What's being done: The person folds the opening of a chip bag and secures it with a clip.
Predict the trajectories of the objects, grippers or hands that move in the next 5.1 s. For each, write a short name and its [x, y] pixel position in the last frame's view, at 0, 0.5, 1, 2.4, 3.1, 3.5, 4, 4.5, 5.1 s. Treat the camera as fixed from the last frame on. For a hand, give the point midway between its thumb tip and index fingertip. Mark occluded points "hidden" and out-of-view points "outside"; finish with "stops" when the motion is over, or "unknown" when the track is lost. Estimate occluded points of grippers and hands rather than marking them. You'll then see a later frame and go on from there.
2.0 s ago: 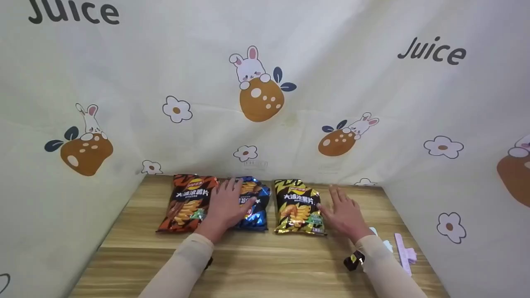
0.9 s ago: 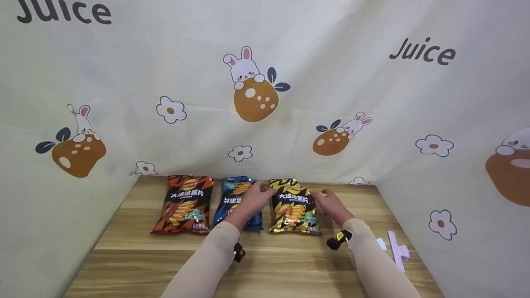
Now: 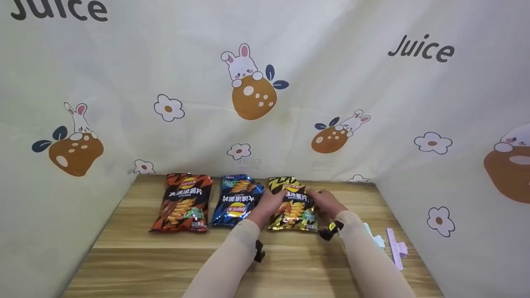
yellow chip bag: [292, 204] [292, 204] [294, 204] [293, 202] [292, 195] [292, 192] [290, 190] [286, 188] [280, 189]
left hand: [272, 191] [271, 192] [273, 194] [279, 193] [279, 185] [281, 182] [278, 179] [274, 178] [269, 181]
right hand: [307, 197] [300, 198] [299, 196] [296, 194] [296, 188] [297, 186] [296, 185] [293, 186] [289, 187]

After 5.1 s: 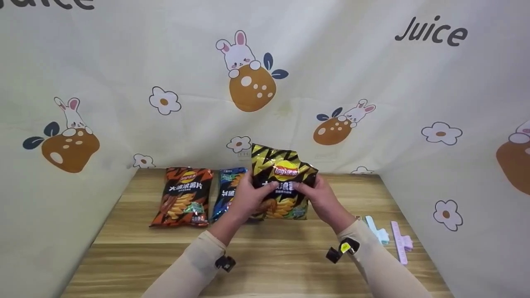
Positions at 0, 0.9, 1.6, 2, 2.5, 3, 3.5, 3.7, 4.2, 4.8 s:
yellow chip bag: [281, 184] [275, 199] [272, 213] [271, 216] stops
left hand: [269, 175] [264, 196] [263, 210] [265, 213] [263, 212] [262, 212] [262, 212] [262, 213] [257, 200] [272, 199]
right hand: [290, 181] [284, 201] [279, 212] [277, 215] [282, 214] [290, 214] [295, 214] stops

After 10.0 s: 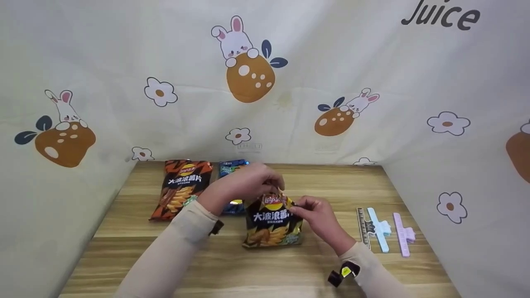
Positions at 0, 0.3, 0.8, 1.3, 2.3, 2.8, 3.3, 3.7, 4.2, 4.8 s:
black and white bag clip: [365, 228] [365, 228] [365, 228] [365, 228] [365, 228] [365, 228] [365, 228] [361, 228] [359, 227] [354, 226]
left hand: [277, 194] [273, 192] [270, 190] stops
right hand: [289, 212] [288, 214] [290, 212] [292, 214] [330, 206] [366, 217] [367, 228] [364, 231] [362, 231] [358, 223]

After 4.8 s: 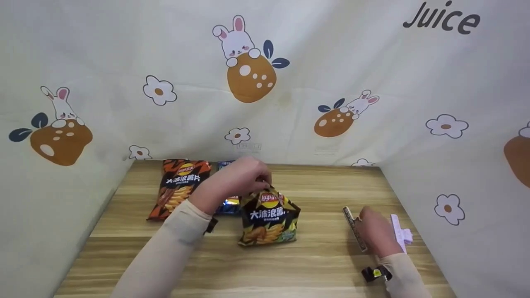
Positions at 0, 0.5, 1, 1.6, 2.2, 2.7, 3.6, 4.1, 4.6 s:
black and white bag clip: [355, 228] [342, 211] [325, 201] [303, 201] [291, 201] stops
right hand: [356, 224] [343, 209] [329, 200] [307, 201] [295, 200] [292, 199] stops

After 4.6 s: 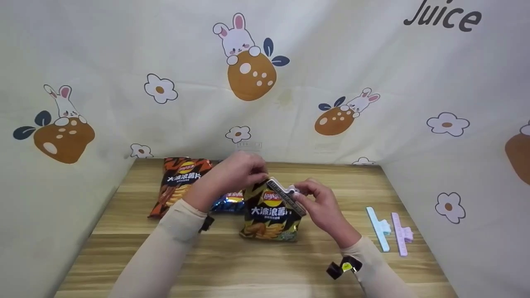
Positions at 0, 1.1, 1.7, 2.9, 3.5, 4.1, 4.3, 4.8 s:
yellow chip bag: [270, 211] [272, 210] [273, 211] [276, 212] [284, 201] [299, 186] [304, 182] [317, 177]
black and white bag clip: [287, 196] [288, 196] [288, 196] [291, 196] [300, 182] [311, 165] [316, 160] [327, 156]
left hand: [264, 181] [252, 185] [256, 217] [262, 229] [267, 220] [279, 208] [283, 203] [297, 197]
right hand: [289, 195] [290, 194] [289, 195] [292, 193] [301, 179] [314, 162] [318, 157] [325, 151]

